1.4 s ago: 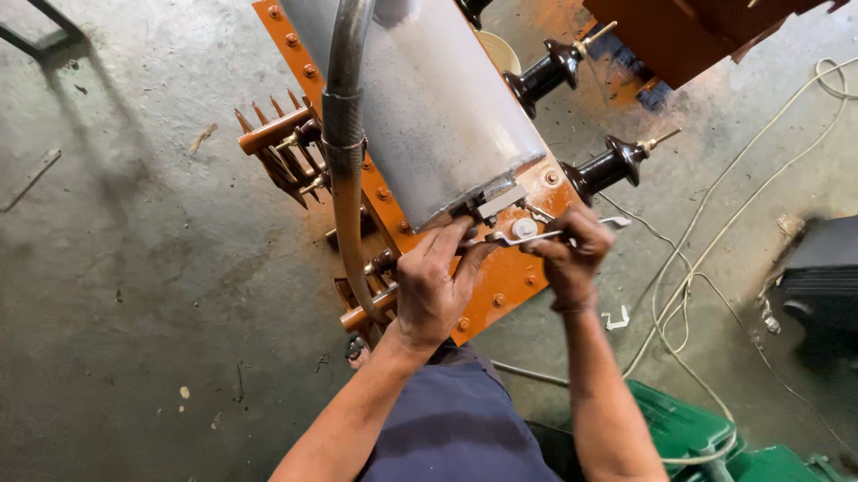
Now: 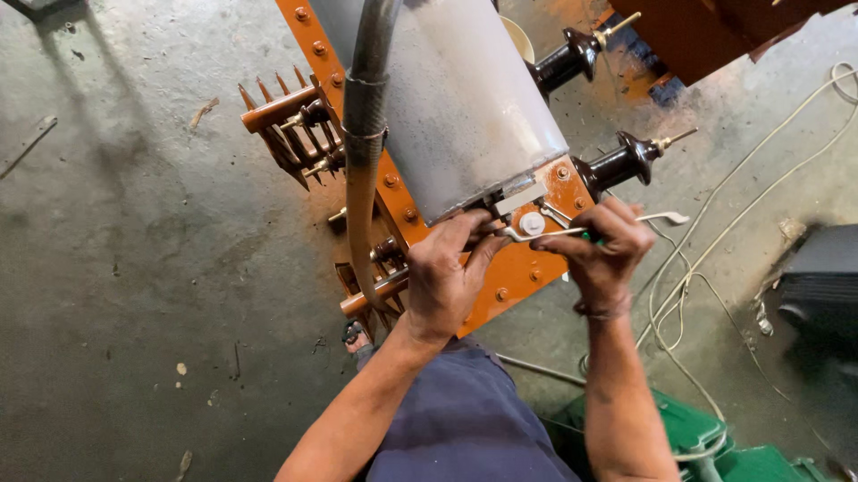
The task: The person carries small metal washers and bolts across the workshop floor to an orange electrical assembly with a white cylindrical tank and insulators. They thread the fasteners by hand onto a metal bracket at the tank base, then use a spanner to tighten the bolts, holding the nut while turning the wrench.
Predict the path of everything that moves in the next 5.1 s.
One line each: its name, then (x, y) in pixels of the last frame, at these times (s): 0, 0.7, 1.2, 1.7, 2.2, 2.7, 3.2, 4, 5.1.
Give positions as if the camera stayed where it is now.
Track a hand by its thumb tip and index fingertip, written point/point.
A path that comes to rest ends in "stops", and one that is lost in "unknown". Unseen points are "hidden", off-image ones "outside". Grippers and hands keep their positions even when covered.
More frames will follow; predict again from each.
long silver ring spanner: (593, 226) (566, 213) (659, 173) (585, 203) (673, 167) (557, 240) (679, 166) (618, 221) (566, 244)
left hand: (504, 237)/(489, 215) (504, 240)/(490, 231) (529, 218)/(550, 223) (529, 212)/(551, 208) (528, 218)/(552, 224) (537, 211)/(556, 216) (526, 219)/(560, 208) (504, 243)/(539, 238) (475, 259)/(496, 255)
right hand: (535, 240)/(577, 241) (533, 220)/(562, 217) (574, 214)/(627, 191) (566, 194)/(572, 205) (575, 214)/(627, 186) (555, 198)/(551, 211) (589, 208)/(653, 185) (563, 237)/(610, 227) (517, 262)/(555, 247)

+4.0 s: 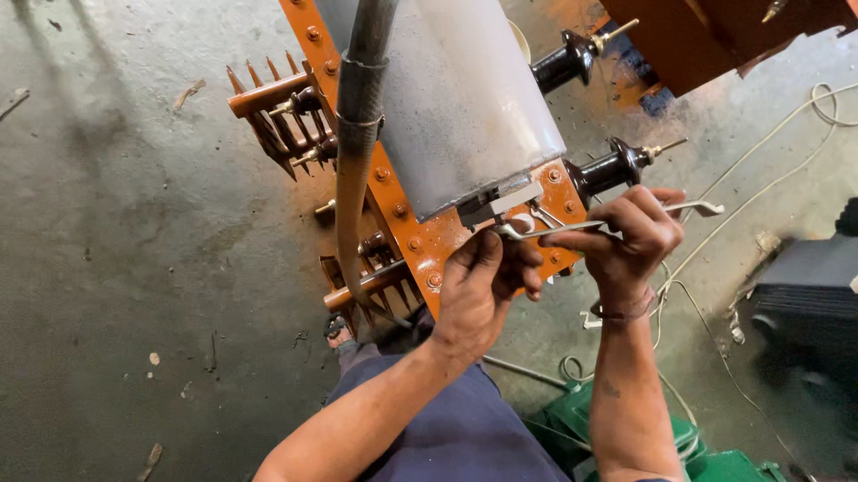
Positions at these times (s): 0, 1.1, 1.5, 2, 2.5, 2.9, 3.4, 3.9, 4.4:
long silver ring spanner: (607, 222) (554, 244) (569, 244) (548, 226) (488, 261) (570, 218) (557, 230) (549, 244) (484, 257)
left hand: (492, 239)/(528, 236) (462, 255)/(484, 252) (456, 253)/(475, 258) (455, 246)/(471, 244) (457, 254)/(471, 258) (455, 246)/(476, 242) (451, 243)/(470, 241) (463, 251)/(484, 249) (462, 255)/(477, 254)
right hand: (552, 236)/(599, 227) (505, 260)/(544, 247) (500, 253)/(544, 242) (497, 243)/(537, 228) (464, 256)/(469, 259) (505, 240)/(547, 232) (494, 250)/(531, 246) (500, 259)/(534, 250) (468, 246)/(474, 251)

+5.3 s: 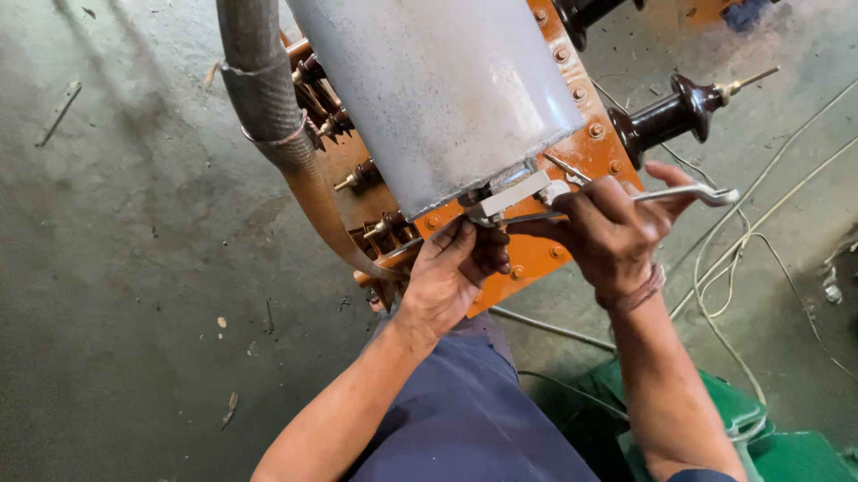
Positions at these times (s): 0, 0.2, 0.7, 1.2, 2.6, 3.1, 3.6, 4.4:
long silver ring spanner: (599, 208) (563, 202) (604, 208) (578, 219) (432, 242) (623, 179) (453, 230) (538, 256)
left hand: (466, 227)/(487, 227) (465, 225)/(485, 225) (468, 228)/(489, 230) (493, 230)/(514, 225) (396, 261)/(399, 251) (369, 301)/(379, 285) (377, 291)/(389, 279) (479, 248)/(491, 238)
right hand: (530, 222)/(568, 215) (510, 213)/(541, 204) (524, 225)/(569, 216) (533, 225)/(561, 218) (379, 278)/(376, 265) (566, 186)/(632, 138) (485, 220)/(449, 218) (513, 239)/(521, 258)

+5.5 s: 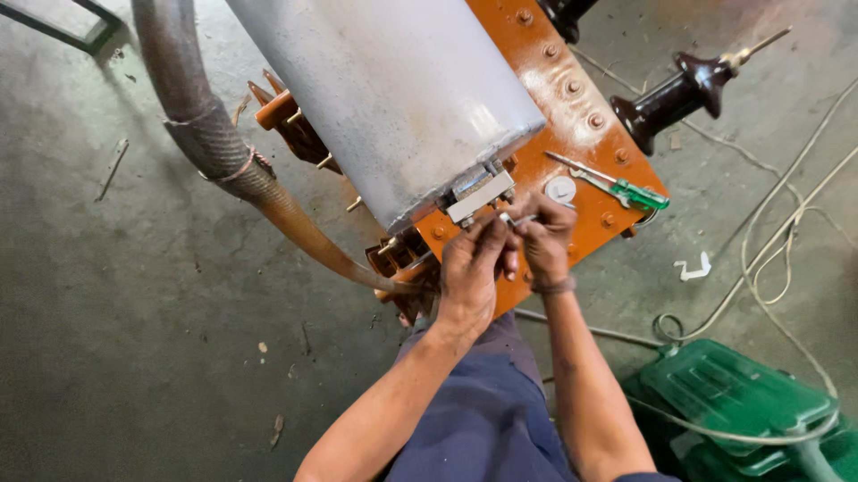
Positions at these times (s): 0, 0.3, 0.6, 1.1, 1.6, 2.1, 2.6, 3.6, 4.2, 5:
long silver ring spanner: (532, 217) (619, 180) (624, 160) (600, 198) (601, 187) (569, 211) (587, 197) (622, 180) (635, 184) (595, 165)
left hand: (495, 222)/(512, 219) (490, 213)/(509, 208) (487, 215)/(502, 211) (484, 230)/(507, 223) (466, 232)/(486, 231) (475, 237)/(497, 236) (467, 233)/(485, 238) (497, 216)/(516, 217) (498, 226)/(517, 222) (491, 221)/(509, 223)
right hand: (507, 213)/(519, 216) (526, 209)/(584, 205) (535, 203)/(574, 187) (523, 231)/(566, 207) (511, 222)/(549, 207) (506, 233)/(542, 213) (499, 227)/(548, 205) (532, 210)/(571, 197) (533, 216)/(576, 200) (529, 211)/(560, 187)

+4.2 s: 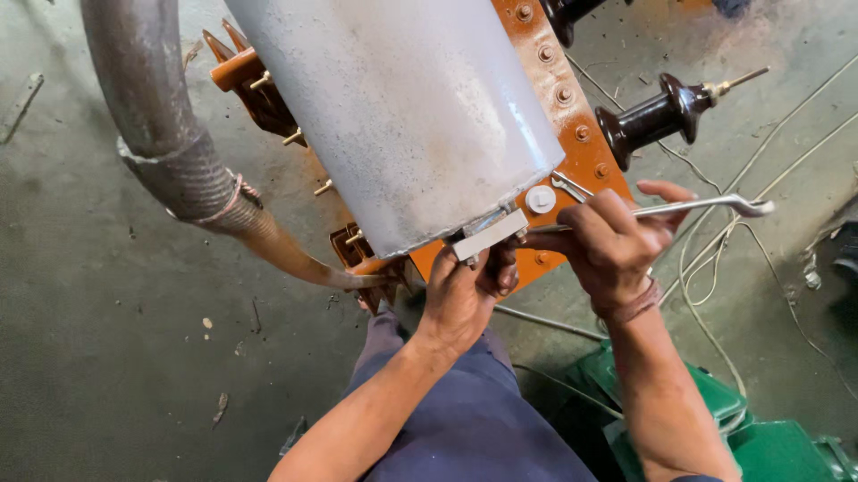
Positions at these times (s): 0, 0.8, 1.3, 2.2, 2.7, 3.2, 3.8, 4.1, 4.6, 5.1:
long silver ring spanner: (627, 216) (585, 185) (592, 206) (615, 197) (624, 227) (608, 216) (545, 232) (521, 239) (624, 187) (695, 227)
left hand: (483, 239)/(503, 236) (477, 233)/(494, 235) (482, 228)/(503, 235) (471, 232)/(490, 225) (477, 250)/(509, 250) (458, 238)/(485, 246) (459, 238)/(473, 247) (478, 247)/(500, 247) (492, 233)/(510, 230) (521, 238)/(552, 244)
right hand: (521, 234)/(566, 224) (515, 225)/(547, 202) (522, 228)/(561, 214) (525, 217)/(546, 206) (530, 250)/(576, 239) (511, 240)/(551, 227) (493, 213)/(518, 208) (498, 227)/(506, 235) (536, 217)/(577, 205) (574, 250)/(625, 239)

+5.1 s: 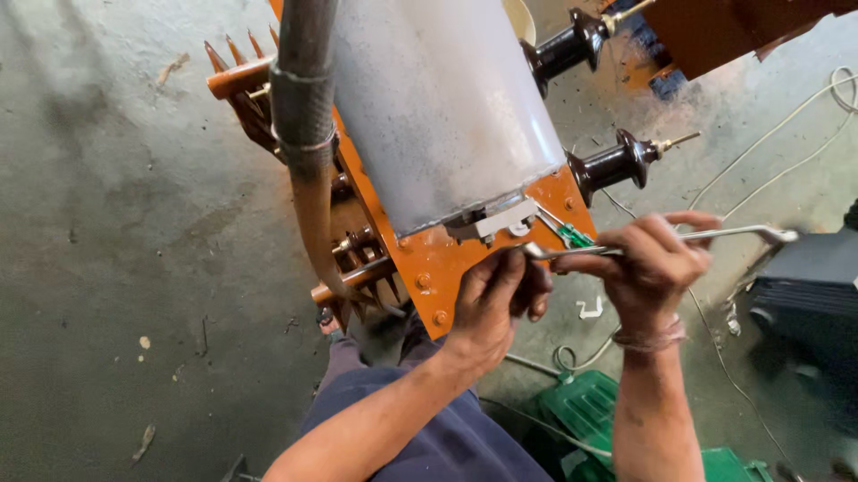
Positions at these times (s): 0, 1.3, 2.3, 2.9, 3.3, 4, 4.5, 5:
long silver ring spanner: (654, 242) (628, 237) (676, 240) (538, 236) (679, 239) (651, 224) (621, 282) (572, 253)
left hand: (509, 247)/(535, 255) (532, 246)/(565, 247) (475, 251)/(512, 248) (478, 249)/(507, 247) (478, 250)/(520, 244) (462, 251)/(504, 245) (476, 277)/(507, 271) (449, 250)/(466, 255)
right hand: (554, 260)/(597, 253) (562, 230)/(593, 232) (549, 266)/(628, 256) (516, 234)/(536, 241) (551, 262)/(623, 252) (536, 245)/(594, 233) (533, 284)/(581, 276) (500, 255)/(542, 254)

